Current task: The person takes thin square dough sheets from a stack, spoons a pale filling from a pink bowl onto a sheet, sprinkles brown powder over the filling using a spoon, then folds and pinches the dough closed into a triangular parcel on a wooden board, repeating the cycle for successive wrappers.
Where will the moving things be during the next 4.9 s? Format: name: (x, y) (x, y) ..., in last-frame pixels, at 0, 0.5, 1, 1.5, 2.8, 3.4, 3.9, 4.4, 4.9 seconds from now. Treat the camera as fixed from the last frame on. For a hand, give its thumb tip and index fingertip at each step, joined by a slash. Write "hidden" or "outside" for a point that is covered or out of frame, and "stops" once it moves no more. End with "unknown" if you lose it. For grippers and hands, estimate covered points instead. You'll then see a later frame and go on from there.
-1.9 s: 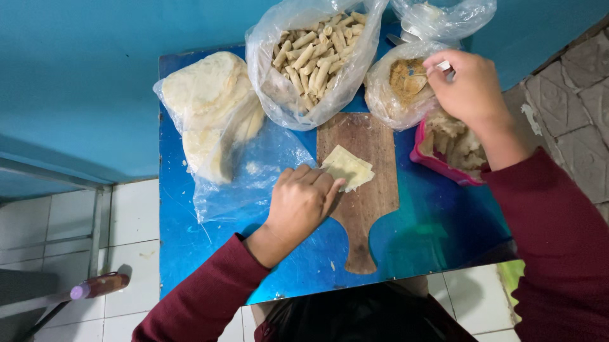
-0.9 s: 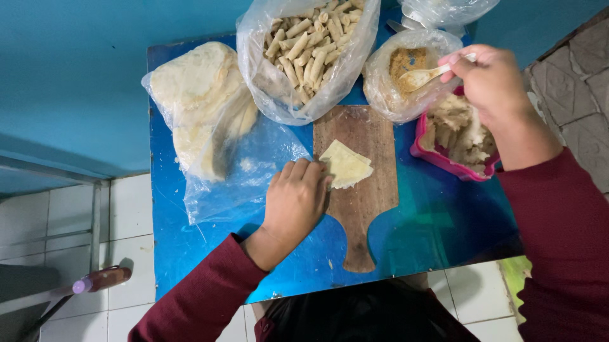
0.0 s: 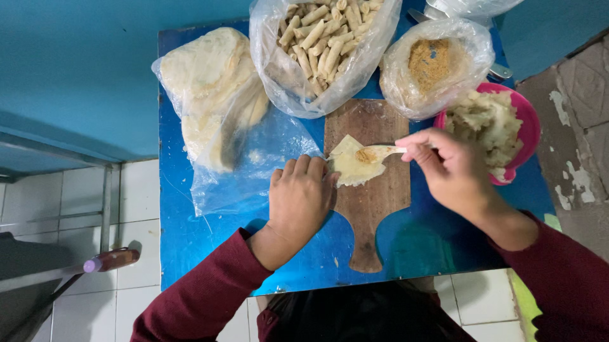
small white plastic spoon: (380, 152) (379, 161) (428, 76) stops
left hand: (336, 177)/(323, 174) (334, 176)/(327, 170) (339, 176)/(330, 172) (340, 184)/(336, 178) (339, 183)/(336, 170) (343, 177)/(340, 157) (349, 181)/(358, 160) (350, 179)/(351, 165) (333, 181)/(338, 164)
right hand: (408, 146)/(400, 143) (407, 175)/(397, 171) (413, 132)/(419, 118) (379, 174)/(383, 167) (375, 177)/(381, 167) (375, 176)/(376, 163) (375, 179)/(376, 164) (362, 175)/(362, 166) (372, 185)/(358, 172)

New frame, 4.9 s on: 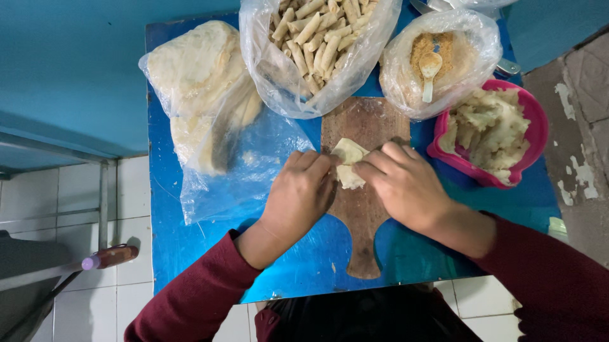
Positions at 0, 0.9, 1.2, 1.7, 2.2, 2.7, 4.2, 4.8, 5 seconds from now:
thin dough wrapper: (349, 163) (350, 156) (348, 152) (352, 158) (351, 155) (349, 151) (351, 158) (349, 151) (348, 146)
left hand: (331, 180)/(337, 163) (343, 163)/(337, 163) (340, 163)/(340, 160) (345, 164)/(340, 163) (343, 162)/(340, 162) (349, 167)/(342, 160) (341, 169)/(344, 155) (347, 166)/(343, 153) (344, 163)/(343, 154)
right hand: (371, 184)/(357, 170) (360, 170)/(361, 158) (351, 170)/(357, 157) (350, 180)/(358, 159) (351, 177)/(358, 160) (358, 166)/(360, 158) (364, 167)/(360, 157) (362, 160)/(355, 155) (357, 160)/(358, 153)

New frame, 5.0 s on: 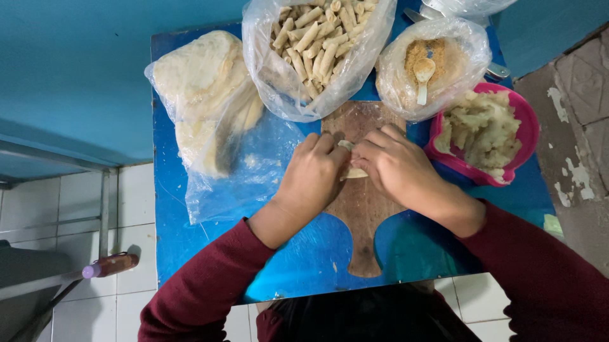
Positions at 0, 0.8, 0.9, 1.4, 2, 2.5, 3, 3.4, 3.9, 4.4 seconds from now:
small white plastic spoon: (423, 77) (423, 77) (423, 77) (423, 77) (423, 77) (428, 65) (432, 53) (436, 44) (431, 47) hidden
thin dough wrapper: (347, 150) (351, 158) (351, 162) (349, 157) (354, 132) hidden hidden hidden hidden hidden
thin dough wrapper: (356, 174) (356, 174) (356, 174) (356, 174) (356, 174) (356, 166) (367, 169) (376, 184) (366, 181) (363, 179)
left hand: (343, 167)/(342, 158) (346, 170)/(345, 159) (344, 167)/(343, 159) (336, 167)/(344, 152) (337, 168)/(327, 155) (340, 157)/(332, 154) (349, 158)/(346, 129) (353, 167)/(348, 131) (338, 172)/(338, 135) (342, 178)/(341, 139)
right hand: (357, 163)/(357, 157) (362, 167)/(360, 161) (366, 163)/(360, 158) (366, 158)/(355, 150) (367, 133)/(362, 125) (386, 49)/(381, 38) (418, 94)/(406, 95) (446, 33)/(436, 32) (437, 42)/(434, 36) (428, 77)/(404, 74)

